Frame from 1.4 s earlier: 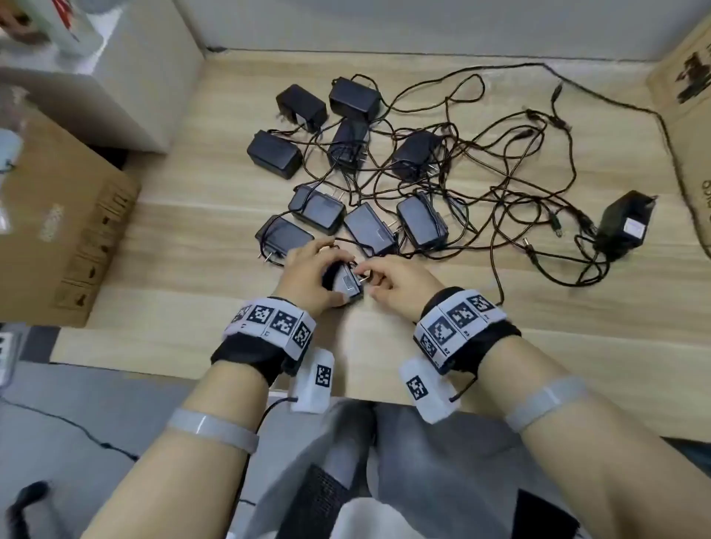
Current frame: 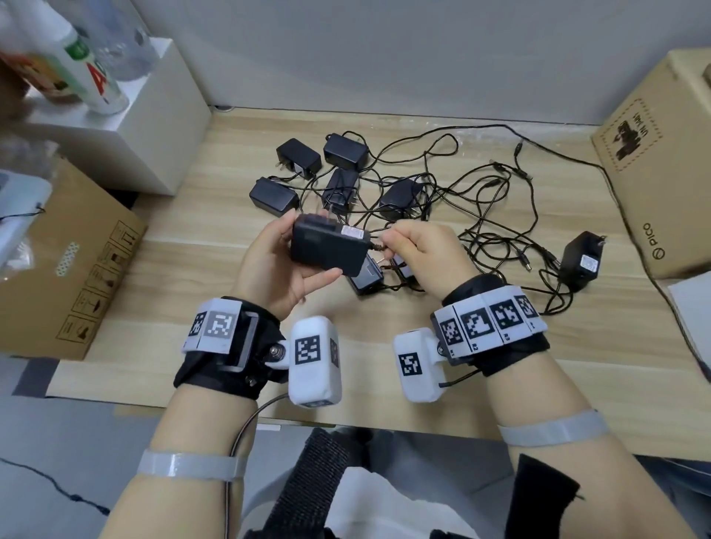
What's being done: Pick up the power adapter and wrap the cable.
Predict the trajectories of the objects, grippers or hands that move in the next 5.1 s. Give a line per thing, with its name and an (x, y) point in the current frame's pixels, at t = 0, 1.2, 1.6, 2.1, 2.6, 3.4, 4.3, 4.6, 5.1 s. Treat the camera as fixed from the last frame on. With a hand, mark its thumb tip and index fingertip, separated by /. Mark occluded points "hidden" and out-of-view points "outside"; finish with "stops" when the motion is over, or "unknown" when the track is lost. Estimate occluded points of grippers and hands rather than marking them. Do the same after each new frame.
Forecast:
black power adapter with cable: (329, 244) (399, 182) (408, 174) (398, 185) (386, 216) (416, 161) (423, 167) (416, 165) (410, 158)
left hand: (297, 213)/(330, 215) (411, 170)/(413, 158) (418, 172)/(410, 152) (399, 208)/(398, 177) (382, 247)/(395, 209) (432, 156)/(433, 142) (443, 167)/(431, 168) (423, 159)/(412, 164) (420, 151)/(415, 162)
right hand: (381, 229)/(387, 260) (401, 223)/(395, 235) (405, 242)/(396, 253) (402, 195)/(408, 218) (502, 122)/(486, 152) (463, 222)/(454, 235) (443, 190)/(437, 197) (419, 206)/(417, 228) (427, 210)/(428, 234)

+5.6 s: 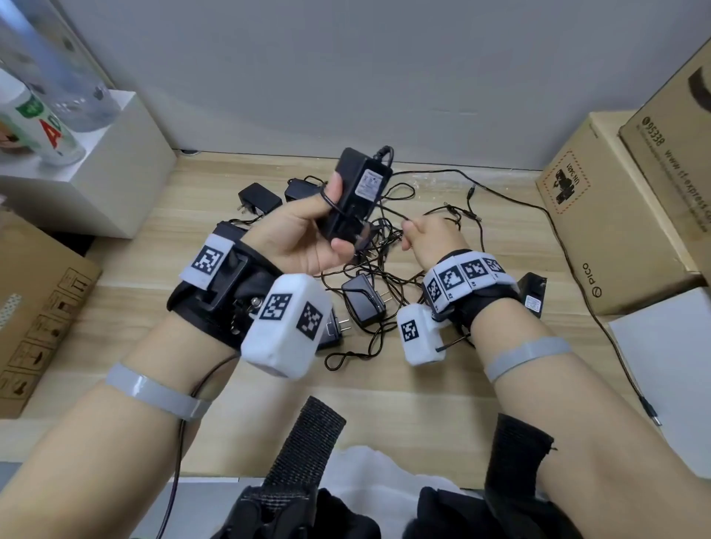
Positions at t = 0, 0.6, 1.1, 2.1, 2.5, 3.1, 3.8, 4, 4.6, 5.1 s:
black power adapter with cable: (355, 194) (328, 198) (352, 253) (349, 207) (338, 237) (361, 263) (353, 215) (345, 236) (362, 224) (353, 220)
left hand: (347, 179)/(373, 196) (339, 197)/(329, 207) (361, 277)/(347, 248) (358, 209)/(347, 207) (345, 259)/(328, 234) (358, 291)/(361, 246) (368, 226)/(339, 208) (351, 257)/(336, 229) (373, 238)/(361, 214) (363, 226)/(336, 194)
right hand: (404, 220)/(403, 250) (353, 254)/(367, 284) (351, 255)/(367, 256) (352, 256)/(352, 280) (346, 245)/(367, 265) (396, 213)/(399, 234) (349, 260)/(347, 279) (348, 254)/(348, 257) (377, 242)/(365, 255) (351, 271)/(365, 296)

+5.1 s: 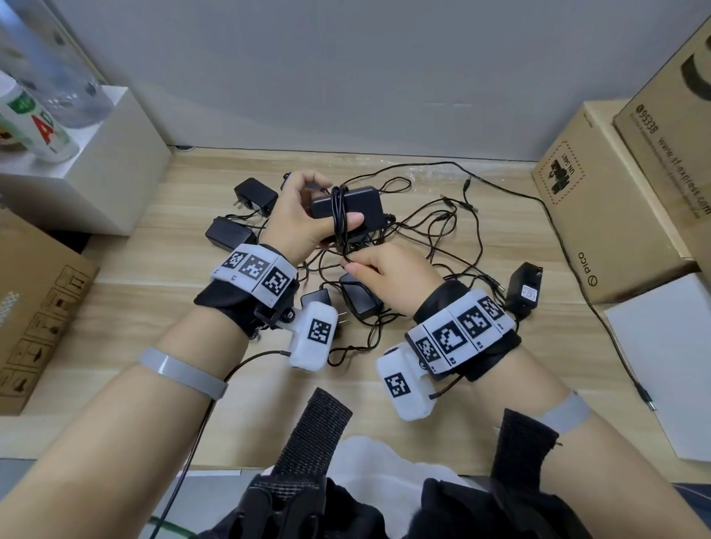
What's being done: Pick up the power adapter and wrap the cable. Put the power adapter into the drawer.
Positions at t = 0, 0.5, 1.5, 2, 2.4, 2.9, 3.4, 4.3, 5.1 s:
black power adapter with cable: (349, 211) (349, 222) (359, 223) (363, 216) (360, 232) (351, 249) (365, 277) (149, 483) outside
wood-front drawer with white handle: hidden hidden hidden hidden hidden hidden hidden (165, 504) (178, 479)
left hand: (359, 217)/(332, 186) (359, 224)/(355, 181) (358, 228)/(348, 206) (356, 222)/(351, 200) (368, 244)/(375, 215) (362, 272)/(368, 255) (358, 268)/(369, 249) (98, 488)/(102, 479) (189, 491)/(177, 479)
right hand: (348, 262)/(363, 287) (353, 229)/(368, 220) (370, 215)/(368, 216) (369, 227)/(360, 206) (354, 228)/(366, 220) (348, 240)/(347, 235) (354, 237)/(356, 234) (173, 407)/(181, 413) (182, 478)/(175, 498)

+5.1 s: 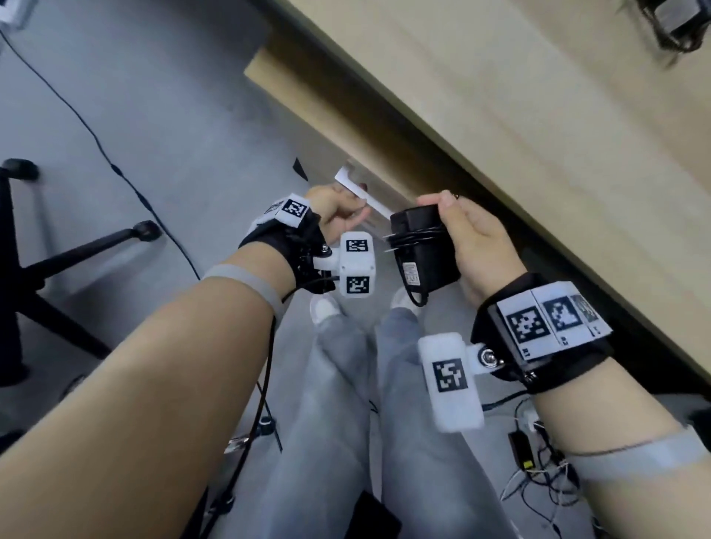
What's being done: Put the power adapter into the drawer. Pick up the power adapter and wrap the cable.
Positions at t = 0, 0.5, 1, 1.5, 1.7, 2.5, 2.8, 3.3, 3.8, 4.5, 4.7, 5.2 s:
black power adapter with cable: (423, 249) (371, 271) (275, 246) (228, 277) (219, 286) (285, 314) (356, 343) hidden hidden hidden hidden hidden
wood-front drawer with white handle: (361, 191) (312, 251) (298, 287) (295, 290) (289, 293) (302, 303) (302, 303) (302, 303) hidden hidden hidden hidden
left hand: (361, 212)/(357, 190) (288, 217)/(280, 249) (227, 281)/(188, 271) (192, 327)/(154, 314) (190, 331)/(153, 314) (259, 253)/(247, 240) (674, 79)/(658, 43) outside outside unknown
right hand: (435, 189)/(411, 205) (376, 219)/(369, 229) (300, 230)/(298, 232) (236, 271)/(253, 263) (235, 278)/(250, 270) (335, 212)/(327, 212) outside outside outside unknown

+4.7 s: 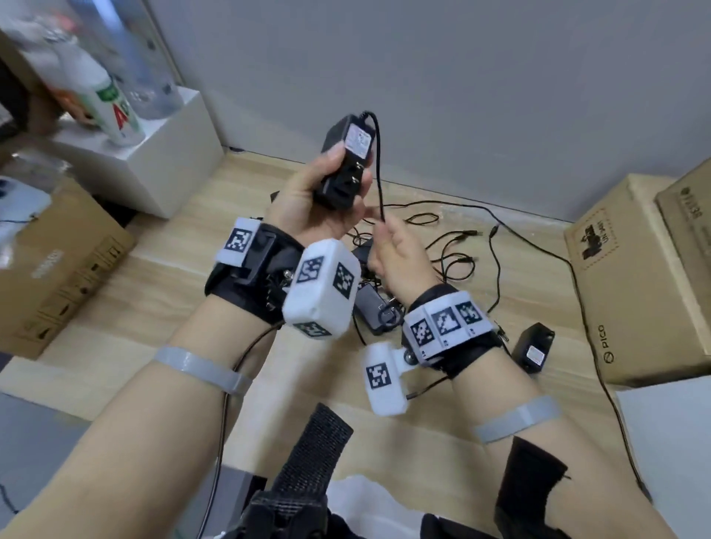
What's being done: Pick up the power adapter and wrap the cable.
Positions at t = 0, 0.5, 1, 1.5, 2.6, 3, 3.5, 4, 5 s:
black power adapter with cable: (344, 161) (347, 217) (353, 248) (349, 254) (355, 208) (363, 239) (351, 252) (344, 257) (351, 210)
left hand: (352, 150)/(370, 150) (362, 233)/(360, 186) (359, 266)/(371, 219) (354, 282)/(351, 239) (364, 216)/(346, 203) (358, 256)/(359, 224) (340, 264)/(339, 236) (345, 274)/(340, 240) (364, 223)/(345, 200)
right hand: (376, 219)/(358, 209) (350, 274)/(332, 271) (346, 283)/(341, 297) (360, 250)/(361, 257) (356, 269)/(349, 287) (332, 284)/(354, 291) (341, 270)/(359, 302) (357, 230)/(371, 267) (351, 261)/(348, 282)

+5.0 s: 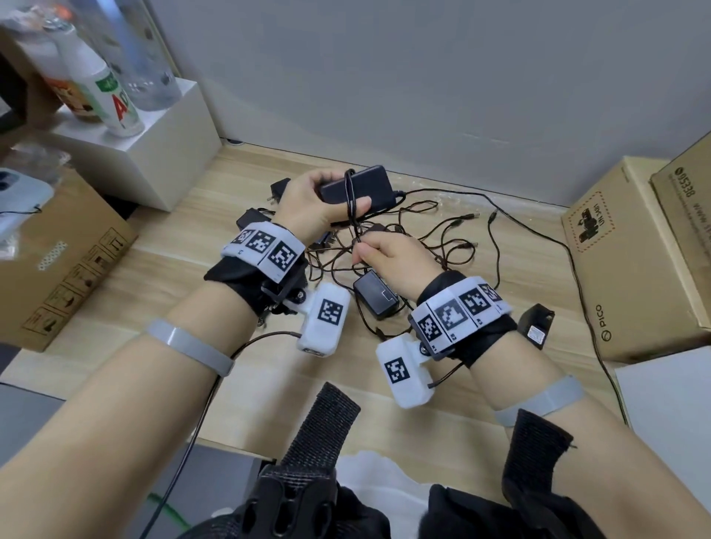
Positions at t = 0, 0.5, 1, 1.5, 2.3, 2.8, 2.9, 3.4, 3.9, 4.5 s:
black power adapter with cable: (358, 192) (351, 260) (365, 205) (363, 222) (374, 234) (371, 221) (369, 219) (363, 231) (377, 235) (379, 239)
left hand: (370, 206)/(350, 184) (347, 279)/(354, 244) (382, 229)/(367, 195) (371, 236)/(354, 208) (383, 257)/(378, 222) (384, 233)/(366, 208) (377, 229)/(360, 209) (374, 246)/(358, 220) (385, 239)/(381, 220) (385, 249)/(374, 232)
right hand: (357, 244)/(354, 265) (377, 222)/(377, 224) (367, 244)/(357, 258) (363, 258)/(357, 265) (389, 249)/(378, 259) (364, 260)/(383, 283) (361, 266)/(381, 289) (369, 255)/(379, 253) (397, 221)/(407, 220) (395, 231)/(406, 235)

